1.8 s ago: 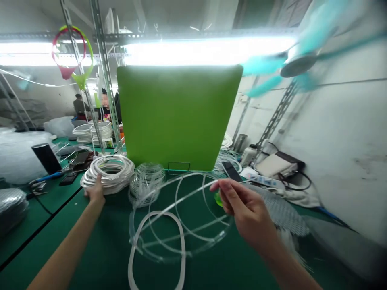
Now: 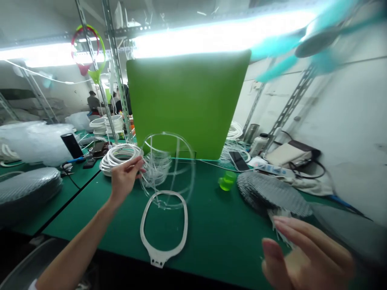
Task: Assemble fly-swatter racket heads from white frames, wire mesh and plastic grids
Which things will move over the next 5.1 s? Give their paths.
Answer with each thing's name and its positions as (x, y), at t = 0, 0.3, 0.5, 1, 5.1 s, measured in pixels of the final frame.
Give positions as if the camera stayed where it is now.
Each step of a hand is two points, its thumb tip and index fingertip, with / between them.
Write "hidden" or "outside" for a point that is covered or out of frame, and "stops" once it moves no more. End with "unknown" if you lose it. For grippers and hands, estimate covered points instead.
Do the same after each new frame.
clear plastic grid: (168, 170) (158, 160) (168, 158) (276, 264) hidden
left hand: (142, 162)/(141, 158) (148, 146)/(148, 148) (158, 148)/(156, 150) (208, 203)/(218, 194) unknown

